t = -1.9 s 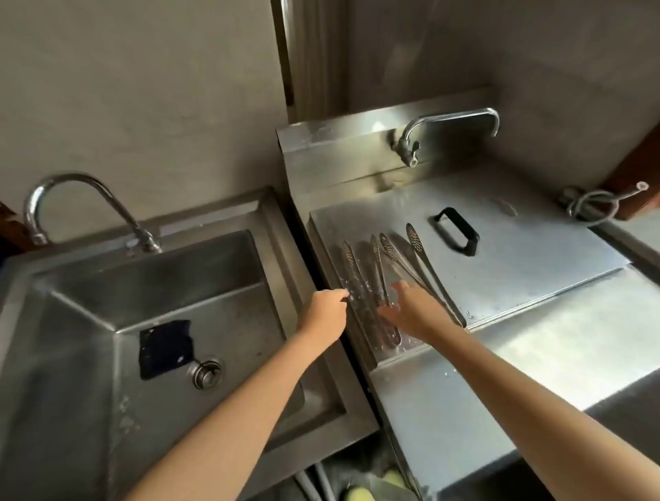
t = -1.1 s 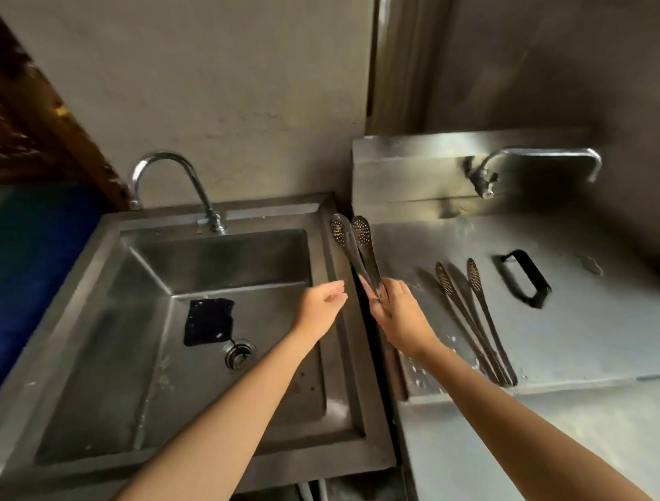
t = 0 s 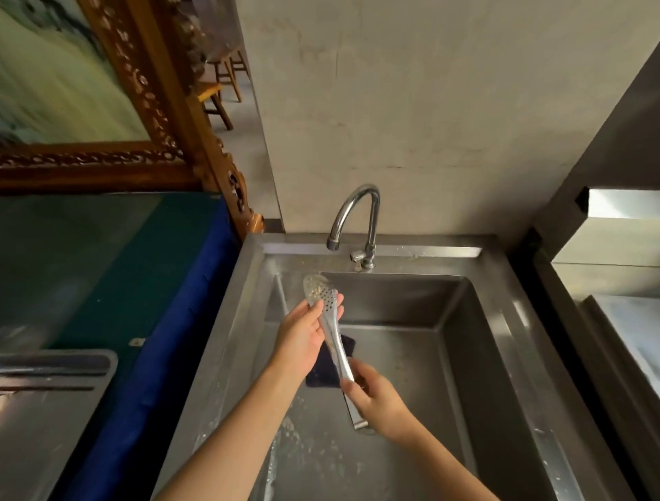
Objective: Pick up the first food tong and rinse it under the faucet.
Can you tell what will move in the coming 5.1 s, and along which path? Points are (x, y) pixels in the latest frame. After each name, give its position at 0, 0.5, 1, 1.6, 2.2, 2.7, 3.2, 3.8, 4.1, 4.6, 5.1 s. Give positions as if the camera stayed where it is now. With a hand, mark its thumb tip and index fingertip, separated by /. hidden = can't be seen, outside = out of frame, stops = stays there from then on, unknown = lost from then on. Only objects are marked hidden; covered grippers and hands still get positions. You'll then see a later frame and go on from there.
perforated steel food tongs: (336, 348) (342, 329) (337, 327) (342, 326) (342, 324) (348, 312) stops
left hand: (321, 303)/(329, 291) (328, 287)/(338, 281) (327, 285)/(336, 279) (334, 284)/(342, 276) (335, 282)/(342, 276) (341, 276)/(346, 271) (350, 284)/(355, 281) (341, 271)/(343, 264) (337, 268)/(340, 267) (335, 261)/(339, 264) (338, 262)/(346, 267)
right hand: (342, 378)/(333, 367) (368, 292)/(366, 268) (368, 277)/(354, 259) (361, 264)/(356, 258) (359, 262)/(357, 261) (343, 321)/(340, 336) (350, 327)/(352, 352) (349, 323)/(351, 348) (348, 322)/(350, 347) (351, 317)/(350, 343) (354, 324)/(351, 347)

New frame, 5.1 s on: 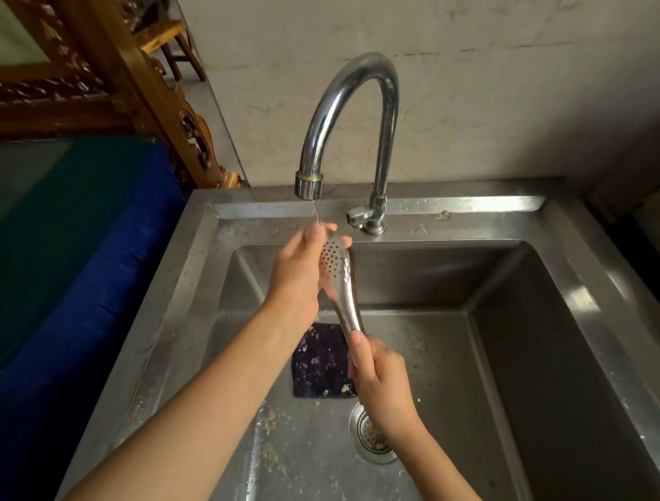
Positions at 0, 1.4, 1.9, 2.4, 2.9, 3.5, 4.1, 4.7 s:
left hand: (325, 226)/(339, 232) (346, 252)/(340, 246) (340, 241)/(341, 242) (344, 240)/(330, 254) (343, 249)/(339, 242) (330, 238)/(330, 234) (352, 256)/(357, 252) (323, 220)/(330, 239)
right hand: (356, 333)/(353, 373) (341, 313)/(352, 333) (357, 321)/(368, 338) (356, 327)/(369, 347) (348, 314)/(359, 334) (341, 323)/(354, 339) (354, 318)/(366, 339) (341, 323)/(355, 347)

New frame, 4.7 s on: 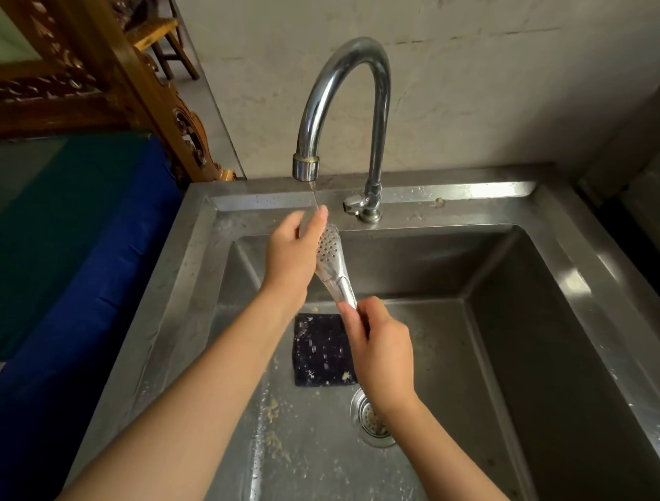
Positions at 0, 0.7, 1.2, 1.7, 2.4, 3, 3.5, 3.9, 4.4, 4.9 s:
perforated steel food tongs: (345, 293) (338, 301) (332, 298) (302, 309) (327, 309) (328, 316) (327, 286) (325, 269) (333, 261) (323, 284)
left hand: (320, 206)/(327, 225) (301, 192)/(319, 205) (315, 197)/(331, 207) (293, 191)/(316, 216) (323, 186)/(345, 212) (327, 176)/(346, 202) (302, 182)/(316, 196) (281, 174)/(301, 195) (341, 236)/(347, 237) (304, 182)/(320, 189)
right hand: (341, 304)/(354, 327) (313, 184)/(310, 217) (323, 176)/(314, 220) (303, 211)/(307, 234) (330, 174)/(324, 208) (335, 187)/(321, 227) (322, 186)/(312, 224) (313, 287)/(333, 314) (338, 266)/(333, 304) (335, 318)/(332, 359)

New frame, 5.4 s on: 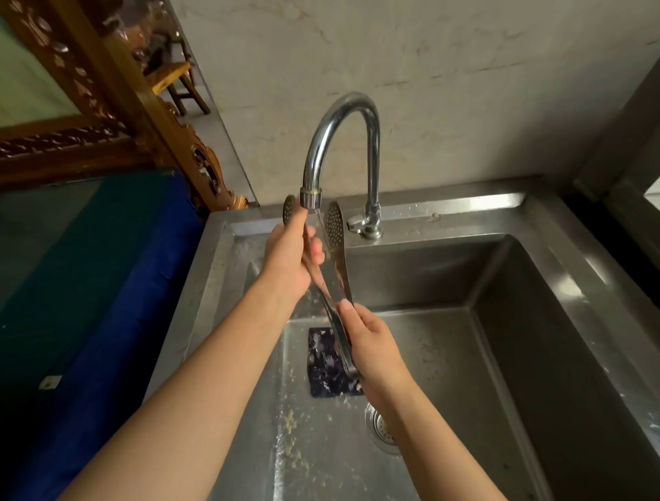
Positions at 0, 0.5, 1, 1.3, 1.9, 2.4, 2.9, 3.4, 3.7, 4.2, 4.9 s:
perforated steel food tongs: (332, 289) (326, 289) (341, 284) (347, 287) (354, 292) (353, 291) (341, 287) (327, 306) (332, 306) (333, 297) (343, 299)
left hand: (307, 207)/(311, 220) (304, 228)/(291, 207) (335, 231)/(335, 229) (325, 211)/(332, 213) (297, 211)/(304, 225) (322, 221)/(333, 216) (298, 193)/(313, 207) (299, 252)/(311, 252) (325, 258)/(340, 260) (297, 221)/(341, 226) (353, 229)/(318, 224)
right hand: (341, 299)/(324, 323) (330, 309)/(330, 319) (343, 310)/(346, 315) (348, 307)/(353, 313) (361, 318)/(366, 321) (355, 328)/(367, 336) (344, 326)/(351, 292) (335, 354)/(334, 325) (338, 356)/(335, 329) (344, 324)/(324, 343) (339, 320)/(352, 346)

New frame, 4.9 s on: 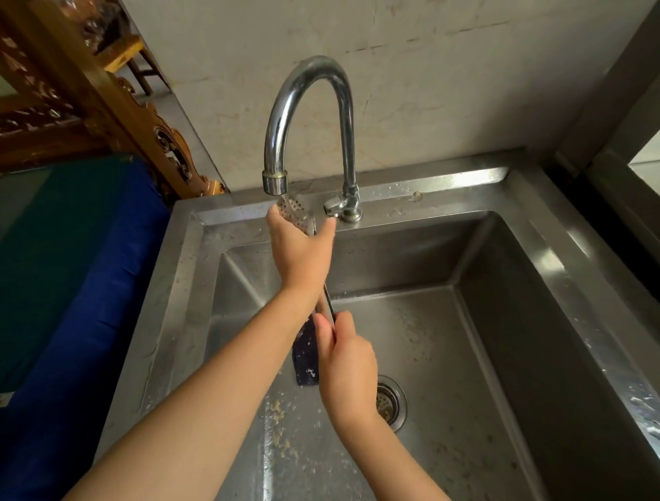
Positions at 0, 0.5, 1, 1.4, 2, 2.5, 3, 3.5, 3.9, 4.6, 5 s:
perforated steel food tongs: (320, 289) (325, 268) (306, 247) (318, 246) (315, 259) (312, 268) (292, 264) (275, 239) (259, 247) (323, 266) (341, 292)
left hand: (327, 213)/(290, 209) (319, 190)/(322, 192) (287, 169)/(311, 205) (324, 222)/(325, 231) (303, 190)/(309, 207) (294, 183)/(304, 200) (272, 192)/(299, 217) (246, 213)/(256, 209) (230, 260)/(251, 252) (302, 244)/(316, 243) (333, 270)/(347, 273)
right hand: (316, 312)/(330, 339) (326, 284)/(333, 312) (302, 278)/(314, 296) (325, 266)/(323, 302) (325, 275)/(315, 317) (321, 289)/(311, 330) (301, 289)/(290, 299) (331, 236)/(325, 254) (275, 197)/(285, 219) (359, 288)/(354, 285) (351, 308)/(362, 340)

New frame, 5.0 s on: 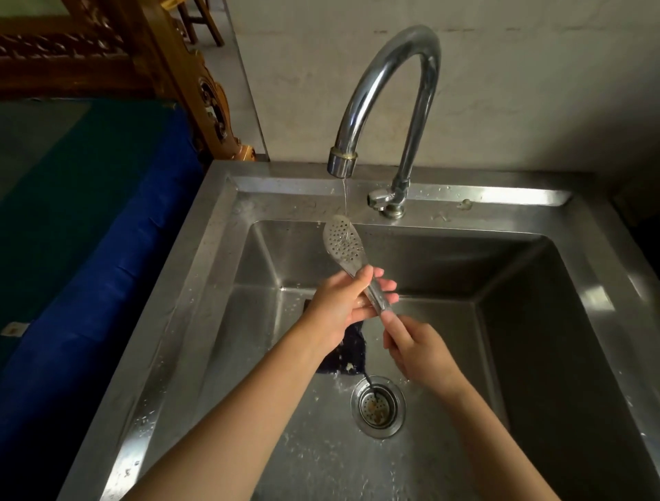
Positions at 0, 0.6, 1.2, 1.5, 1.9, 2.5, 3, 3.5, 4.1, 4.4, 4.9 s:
perforated steel food tongs: (373, 291) (372, 296) (376, 298) (370, 281) (351, 253) (299, 225) (346, 216) (349, 186) (336, 244) (354, 316) (342, 340)
left hand: (371, 267)/(384, 273) (374, 278)/(380, 284) (381, 273)/(391, 264) (378, 259)/(380, 242) (363, 267)/(361, 241) (295, 212)/(300, 223) (344, 234)/(345, 241) (359, 226)/(367, 213) (347, 257)/(336, 264) (358, 336)/(350, 344) (347, 354)/(336, 360)
right hand: (381, 311)/(386, 346) (377, 320)/(376, 353) (371, 322)/(371, 354) (378, 310)/(345, 320) (357, 297)/(352, 270) (325, 296)/(325, 316) (332, 275)/(333, 300) (352, 244)/(346, 265) (348, 310)/(339, 325) (399, 360)/(397, 354) (405, 397)/(419, 363)

